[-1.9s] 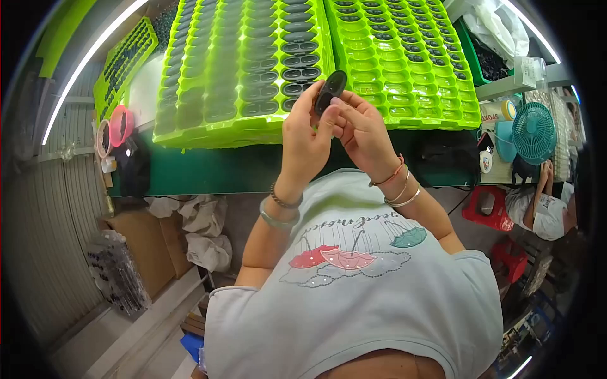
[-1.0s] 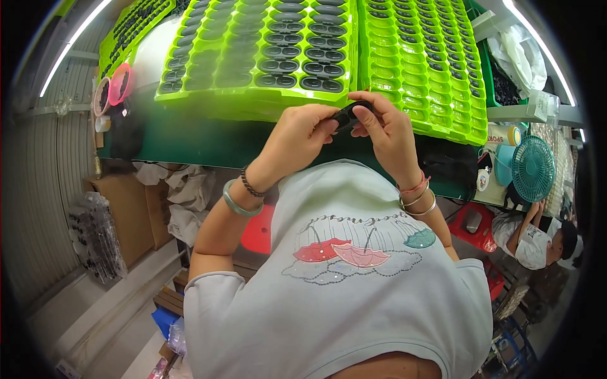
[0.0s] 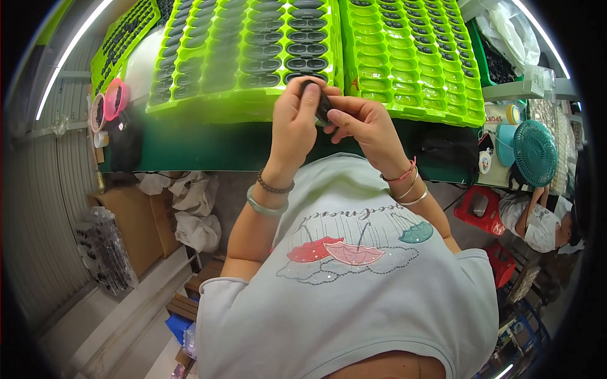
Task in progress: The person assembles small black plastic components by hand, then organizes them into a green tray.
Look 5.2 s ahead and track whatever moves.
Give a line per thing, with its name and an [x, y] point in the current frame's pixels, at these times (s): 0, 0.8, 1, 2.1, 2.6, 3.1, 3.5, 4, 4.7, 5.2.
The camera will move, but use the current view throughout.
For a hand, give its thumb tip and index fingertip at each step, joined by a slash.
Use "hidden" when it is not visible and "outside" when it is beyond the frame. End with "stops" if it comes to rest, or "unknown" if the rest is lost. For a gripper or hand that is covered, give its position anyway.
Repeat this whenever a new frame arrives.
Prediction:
black oval case with insert: [318, 102] [320, 98] [310, 93] [342, 100] [348, 103] [334, 87] [345, 117] [357, 145] [369, 118] [367, 136]
left hand: [326, 89]/[331, 86] [319, 90]/[324, 86] [296, 83]/[312, 80] [346, 104]/[345, 95] [347, 101]/[347, 99] [329, 82]/[338, 77] [336, 118]/[341, 109] [349, 155]/[353, 153] [361, 127]/[366, 124] [345, 142]/[360, 144]
right hand: [331, 110]/[321, 106] [333, 107]/[325, 100] [329, 106]/[319, 100] [354, 94]/[342, 83] [356, 96]/[346, 87] [349, 97]/[344, 79] [356, 115]/[355, 109] [351, 151]/[355, 128] [364, 123]/[369, 107] [370, 133]/[366, 131]

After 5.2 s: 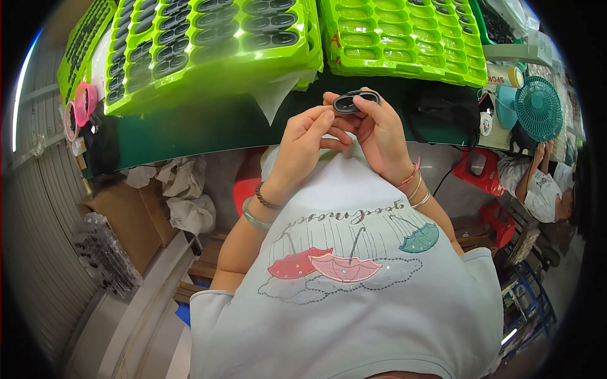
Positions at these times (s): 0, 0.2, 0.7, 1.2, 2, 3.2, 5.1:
black oval case with insert: [356, 101] [349, 109] [331, 112] [326, 87] [339, 106] [301, 83] hidden
left hand: [329, 110]/[348, 112] [323, 109]/[342, 112] [323, 109]/[329, 97] [316, 85]/[319, 64] [335, 108]/[334, 96] [306, 82]/[304, 73] [120, 36]/[132, 28]
right hand: [359, 97]/[354, 96] [355, 104]/[351, 99] [340, 108]/[331, 102] [338, 90]/[333, 72] [349, 105]/[343, 88] [320, 89]/[314, 70] [349, 55]/[341, 41]

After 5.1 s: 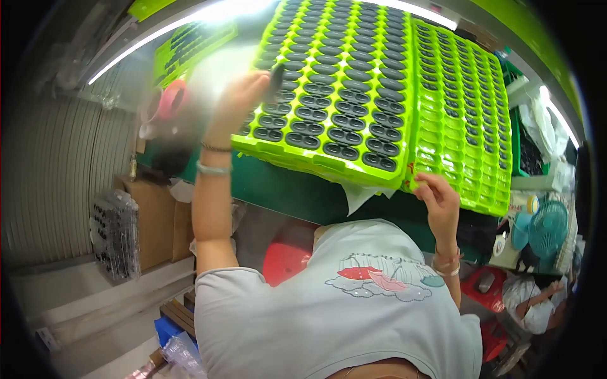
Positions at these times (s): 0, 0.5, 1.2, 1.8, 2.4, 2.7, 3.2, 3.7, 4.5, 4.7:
black oval shell: [275, 83] [407, 165] [398, 171] [407, 168] [403, 182] [402, 180] [398, 183] [406, 189] [393, 193] [395, 191]
black two-socket insert: hidden [466, 118] [456, 135] [444, 153] [418, 181] [415, 181] [409, 183] [413, 195] [400, 194] [401, 193]
left hand: [263, 84]/[272, 82] [403, 157]/[409, 149] [394, 167]/[396, 159] [402, 172]/[399, 156] [400, 189]/[399, 168] [398, 189]/[397, 169] [394, 180]/[396, 169] [400, 188]/[402, 177] [393, 191]/[397, 187] [391, 188]/[395, 180]
right hand: [419, 186]/[417, 174] [414, 169]/[415, 153] [448, 114]/[445, 103] [443, 159]/[437, 150] [421, 193]/[422, 183] [421, 199]/[420, 188] [412, 201]/[412, 191] [413, 195]/[414, 182] [409, 193]/[404, 189] [419, 185]/[405, 183]

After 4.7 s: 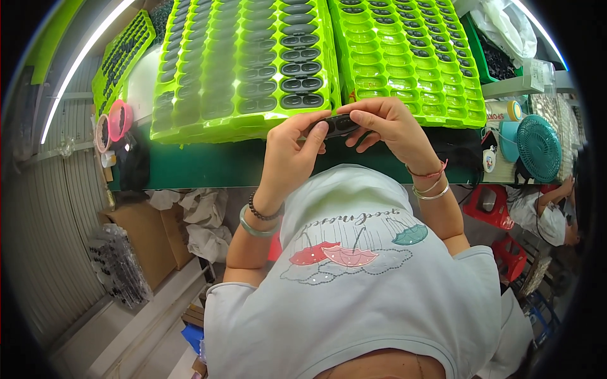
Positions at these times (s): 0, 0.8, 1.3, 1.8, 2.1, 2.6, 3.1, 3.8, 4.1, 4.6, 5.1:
black oval shell: [332, 127] [332, 124] [326, 121] [329, 122] [332, 120] [331, 126] [185, 88] [177, 85] hidden hidden hidden
black two-socket insert: [333, 126] [333, 126] [327, 120] [330, 123] [334, 120] [331, 125] [185, 88] [176, 84] hidden hidden hidden
black oval shell: hidden hidden [166, 77] [166, 77] [166, 77] [166, 77] [166, 77] [166, 77] [174, 78] [189, 79] [245, 70]
left hand: [324, 125]/[329, 115] [336, 127]/[330, 120] [318, 122]/[327, 115] [331, 128]/[332, 120] [331, 131]/[337, 117] [328, 136]/[340, 127] [178, 98]/[175, 94] [167, 78]/[167, 71] [164, 89]/[161, 81] [178, 88]/[188, 79] [228, 79]/[245, 68]
right hand: [355, 112]/[340, 115] [346, 116]/[340, 110] [347, 102]/[330, 106] [339, 115]/[335, 111] [341, 104]/[331, 95] [341, 99]/[333, 112] [349, 126]/[339, 127] [378, 113]/[371, 114] [377, 95]/[373, 101] [365, 17]/[358, 7] [363, 14]/[362, 9]

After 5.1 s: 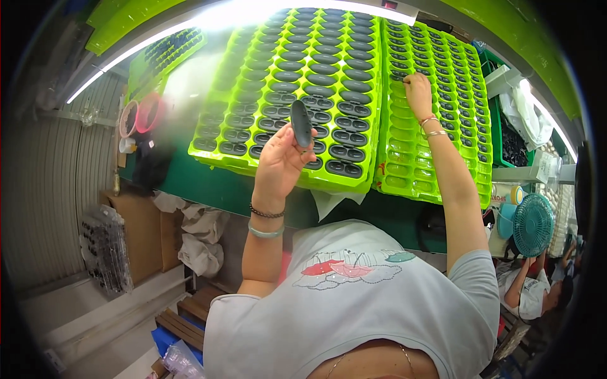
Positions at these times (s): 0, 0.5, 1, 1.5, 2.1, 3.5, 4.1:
black oval shell: [301, 124] [348, 147] [351, 165] [353, 168] [359, 181] [354, 187] [363, 178]
black two-socket insert: [400, 77] [384, 146] [364, 171] [364, 174] [368, 187] [361, 194] [370, 189]
left hand: [286, 129]/[302, 124] [346, 157]/[352, 135] [352, 175]/[354, 153] [353, 179]/[354, 156] [355, 174]/[362, 167] [363, 190]/[363, 181] [356, 178]/[363, 170]
right hand: [405, 84]/[405, 80] [395, 152]/[385, 141] [372, 186]/[371, 174] [376, 195]/[369, 180] [363, 188]/[368, 169] [371, 187]/[362, 181] [380, 175]/[369, 171]

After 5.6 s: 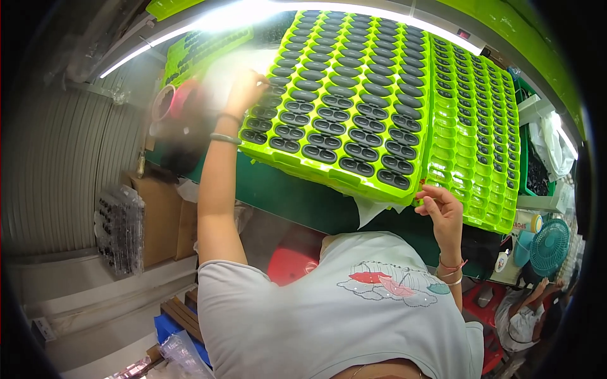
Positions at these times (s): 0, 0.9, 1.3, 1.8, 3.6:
black oval shell: [279, 81] [307, 86] [357, 143] [388, 151] [412, 189]
black two-socket insert: hidden hidden hidden [465, 131] [442, 202]
left hand: [264, 86]/[265, 81] [302, 99]/[306, 91] [345, 143]/[359, 134] [382, 153]/[395, 146] [416, 190]/[422, 180]
right hand: [426, 197]/[423, 187] [468, 136]/[469, 128] [462, 125]/[461, 115] [461, 133]/[458, 129] [428, 214]/[433, 202]

